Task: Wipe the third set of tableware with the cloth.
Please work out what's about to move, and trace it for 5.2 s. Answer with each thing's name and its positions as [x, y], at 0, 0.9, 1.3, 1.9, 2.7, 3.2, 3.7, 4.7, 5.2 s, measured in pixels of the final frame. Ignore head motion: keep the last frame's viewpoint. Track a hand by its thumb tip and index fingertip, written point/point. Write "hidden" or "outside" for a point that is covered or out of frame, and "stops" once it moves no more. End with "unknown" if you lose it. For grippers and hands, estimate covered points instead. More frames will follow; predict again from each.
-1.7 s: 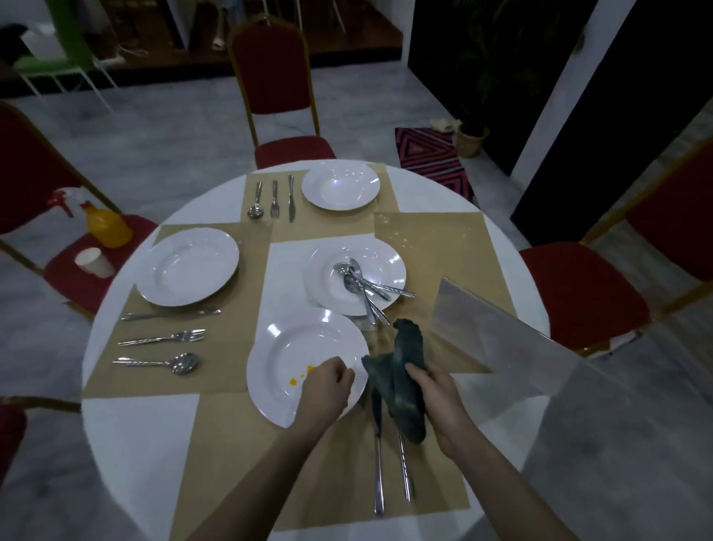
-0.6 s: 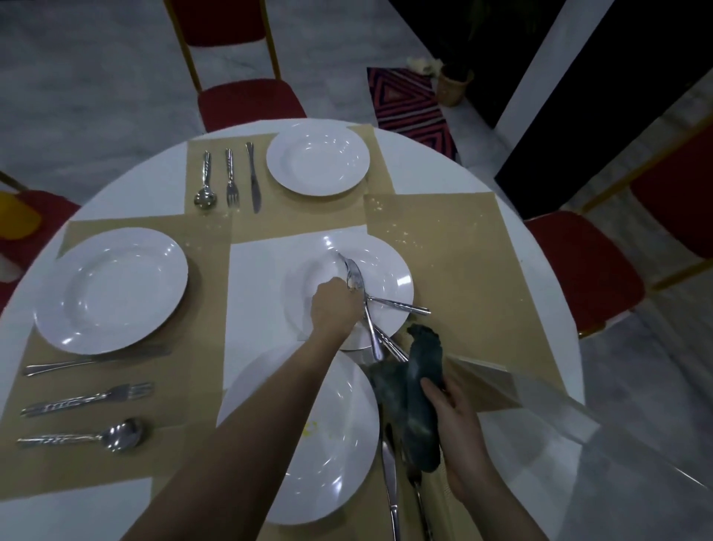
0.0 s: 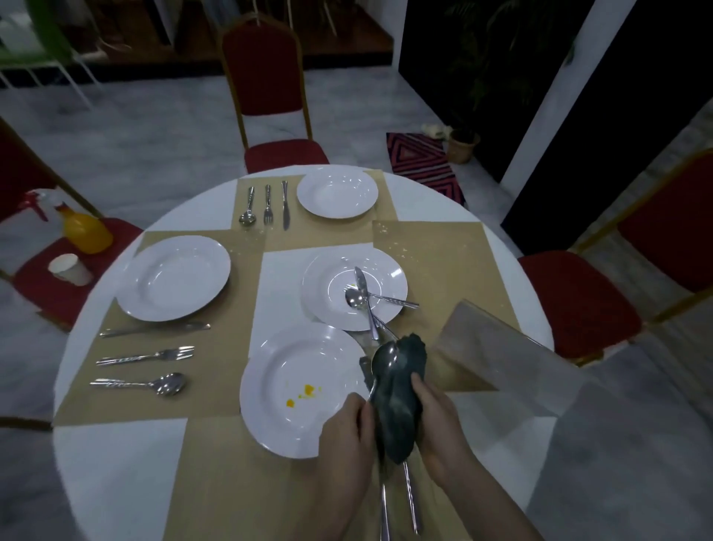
dark green cloth: [399, 396] [391, 407] [386, 417] [403, 406] [384, 409] [387, 403] [415, 429] [497, 483] [409, 441]
steel spoon: [377, 383] hidden hidden [388, 447] [369, 453] [373, 458] [393, 492] [434, 460] [437, 462]
left hand: [364, 405]/[363, 429] [365, 447]/[371, 477] [364, 444]/[368, 474] [376, 471]/[374, 503] [363, 469]/[358, 508] [368, 474]/[364, 515] [377, 514]/outside [435, 498]/[451, 530] [340, 468]/[344, 490]
right hand: [408, 374]/[393, 376] [385, 397]/[381, 405] [384, 398]/[379, 406] [401, 384]/[402, 381] [379, 389]/[377, 395] [385, 383]/[384, 388] [411, 418]/[413, 417] [508, 461]/[499, 457] [410, 431]/[405, 422]

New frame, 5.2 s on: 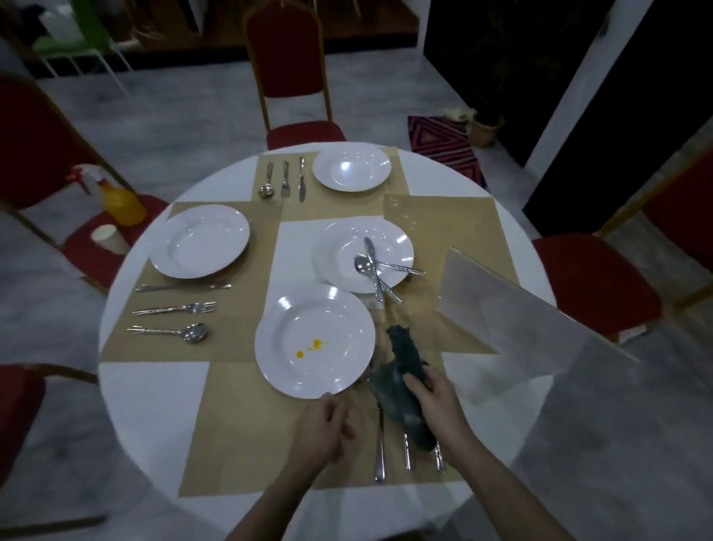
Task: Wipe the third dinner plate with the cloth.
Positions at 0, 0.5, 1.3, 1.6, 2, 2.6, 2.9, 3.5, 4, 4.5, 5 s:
dark green cloth: [403, 386] [326, 299] [322, 336] [305, 363] [283, 364] [287, 367] [330, 360] [300, 375] [317, 342] [257, 384] [312, 360]
white dinner plate: [315, 340] [315, 340] [309, 345] [302, 347] [299, 348] [289, 349] [286, 357] [285, 353] [281, 345] [279, 354] [276, 354]
left hand: [340, 405]/[342, 424] [258, 364]/[258, 372] [259, 354]/[266, 360] [252, 352]/[256, 358] [249, 350]/[255, 358] [240, 353]/[241, 361] [235, 363]/[244, 361] [232, 361]/[239, 364] [229, 353]/[234, 358] [228, 368]/[226, 377] [224, 361]/[223, 374]
right hand: [404, 377]/[401, 370] [336, 321]/[336, 292] [330, 366]/[329, 345] [313, 379]/[311, 371] [285, 396]/[280, 386] [283, 399]/[283, 385] [342, 377]/[337, 365] [307, 381]/[308, 379] [323, 350]/[324, 346] [256, 393]/[256, 364] [327, 375]/[319, 355]

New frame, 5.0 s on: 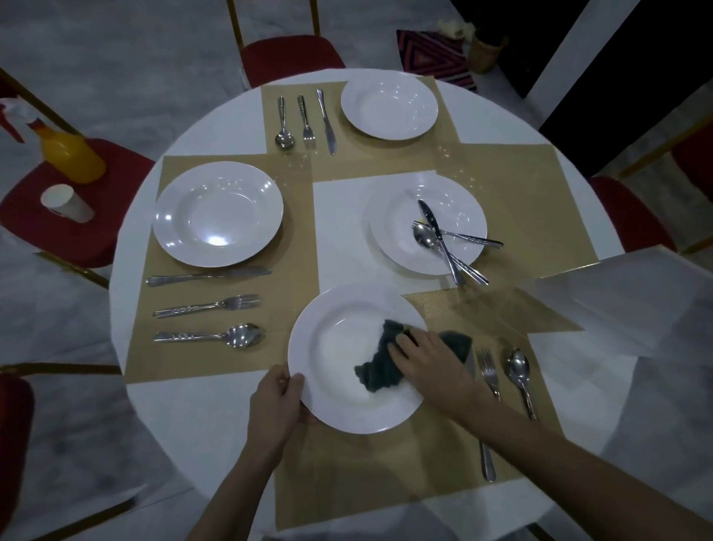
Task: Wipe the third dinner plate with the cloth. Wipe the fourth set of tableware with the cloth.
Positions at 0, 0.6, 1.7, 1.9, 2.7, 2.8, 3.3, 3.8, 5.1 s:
dark green cloth: [394, 357] [331, 374] [380, 354] [372, 392] [396, 374] [405, 400] [358, 421] [470, 438] outside
white dinner plate: [359, 358] [360, 362] [364, 372] [371, 381] [369, 389] [369, 393] [372, 406] [390, 405] [390, 405]
left hand: [297, 372]/[298, 386] [303, 389]/[311, 397] [297, 379]/[303, 391] [298, 383]/[305, 395] [302, 400]/[307, 418] [301, 405]/[301, 425] [306, 428]/[312, 440] [330, 451]/[329, 477] [674, 396]/[677, 415]
right hand: [416, 374]/[403, 351] [350, 377]/[321, 354] [398, 359]/[383, 334] [387, 397]/[368, 364] [419, 406]/[406, 371] [423, 421]/[410, 388] [377, 433]/[363, 404] [475, 438]/[465, 421] outside

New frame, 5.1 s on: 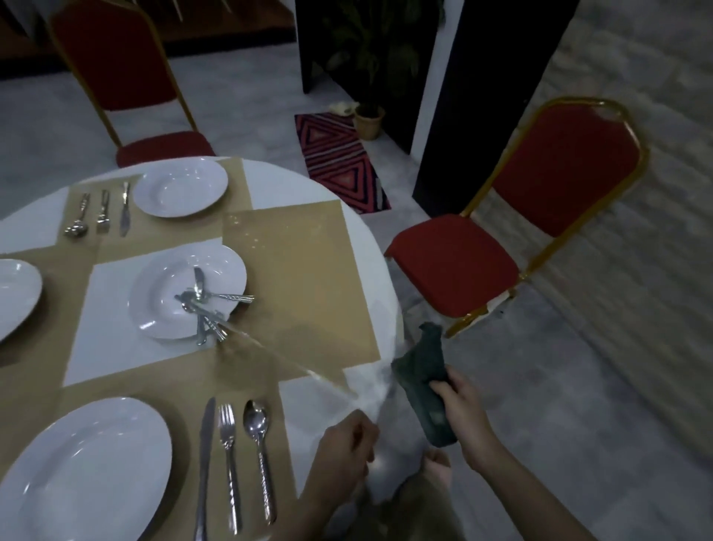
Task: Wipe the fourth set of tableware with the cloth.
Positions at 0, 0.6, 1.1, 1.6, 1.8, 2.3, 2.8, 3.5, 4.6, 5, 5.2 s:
dark green cloth: [426, 383] [405, 287] [349, 241] [281, 243] [271, 243] [251, 246] [253, 240] [258, 239] [255, 201] [272, 211] [262, 210]
steel table knife: [200, 303] [200, 303] [200, 303] [200, 303] [200, 303] [200, 303] [190, 292] [247, 233] [272, 204] [286, 193] [288, 190]
left hand: [371, 424]/[367, 444] [389, 326]/[397, 335] [320, 278]/[329, 283] [253, 287]/[261, 288] [236, 292]/[242, 291] [204, 315]/[196, 314] [196, 321]/[190, 316] [273, 245]/[285, 241] [290, 220]/[302, 211] [292, 208]/[306, 199] [288, 207]/[302, 197]
right hand: [431, 381]/[422, 370] [405, 285]/[396, 276] [349, 240]/[341, 235] [280, 241]/[270, 238] [270, 239]/[257, 242] [250, 244]/[241, 246] [254, 237]/[241, 239] [253, 234]/[250, 248] [240, 192]/[247, 204] [259, 208]/[264, 214] [249, 207]/[255, 213]

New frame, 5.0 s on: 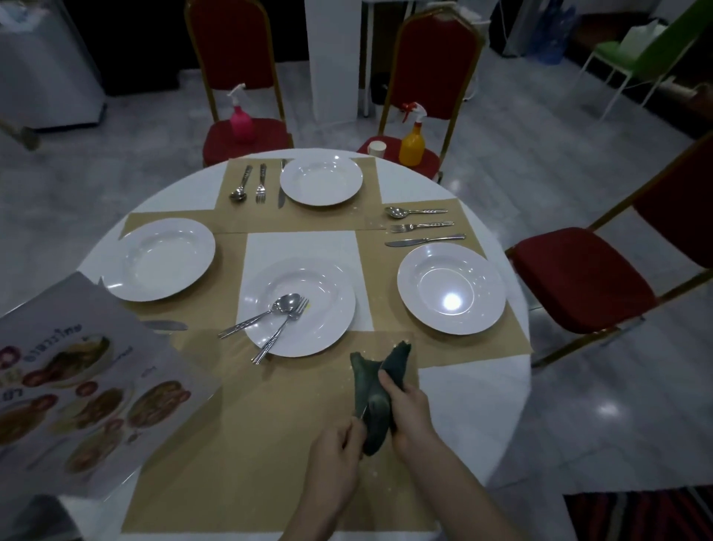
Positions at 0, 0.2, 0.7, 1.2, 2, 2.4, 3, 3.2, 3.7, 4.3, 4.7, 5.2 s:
dark green cloth: [377, 392] [375, 376] [355, 389] [388, 378] [390, 415] [376, 400] [365, 395] [352, 393] [384, 410] [391, 388] [413, 368] [398, 388]
steel table knife: [363, 413] [362, 416] [357, 424] [352, 434] [315, 445] [318, 436] stops
steel fork: [280, 329] [280, 329] [280, 329] [280, 329] [280, 329] [280, 329] [299, 342] [327, 363] [373, 432] [374, 421] [384, 415] [374, 385]
left hand: [359, 422]/[360, 449] [353, 414]/[357, 441] [340, 407]/[341, 433] [345, 442]/[349, 470] [315, 460]/[316, 482] [264, 378]/[264, 390] [293, 372]/[296, 380] [317, 400]/[324, 415] [363, 460]/[362, 483] [366, 440]/[374, 461] [363, 447]/[370, 470] [354, 421]/[363, 446]
right hand: [376, 372]/[375, 380] [373, 357]/[374, 367] [351, 369]/[349, 378] [385, 358]/[389, 369] [392, 392]/[390, 393] [379, 378]/[377, 379] [368, 372]/[364, 375] [355, 367]/[347, 372] [385, 388]/[383, 399] [390, 369]/[387, 375] [413, 351]/[412, 359] [401, 358]/[394, 369]

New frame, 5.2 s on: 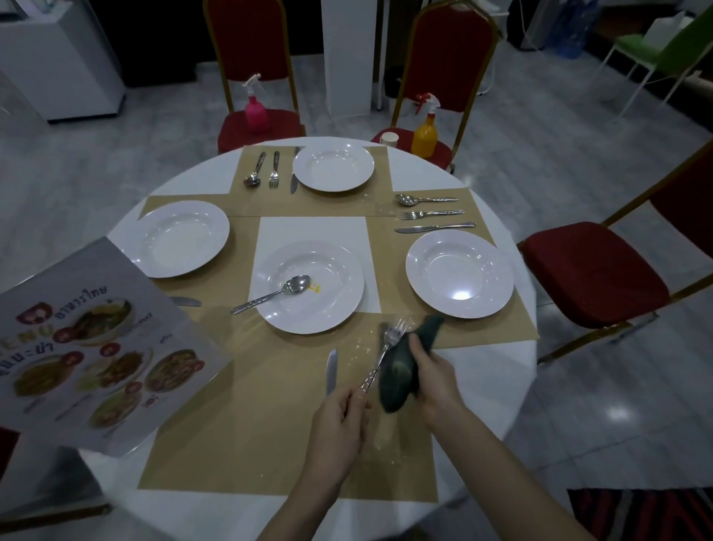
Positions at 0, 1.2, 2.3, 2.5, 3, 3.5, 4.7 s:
dark green cloth: [403, 364] [379, 349] [348, 376] [371, 378] [392, 357] [438, 346] [357, 338]
steel fork: [380, 359] [365, 378] [362, 393] [361, 395] [370, 386] [375, 394] [355, 415]
left hand: [360, 390]/[368, 413] [361, 389]/[361, 408] [337, 402]/[346, 415] [357, 407]/[357, 430] [350, 414]/[350, 434] [353, 428]/[354, 448] [279, 305]/[277, 303]
right hand: [407, 335]/[399, 346] [374, 327]/[373, 338] [337, 365]/[336, 367] [368, 355]/[367, 367] [391, 339]/[391, 344] [434, 331]/[437, 339] [363, 322]/[354, 321]

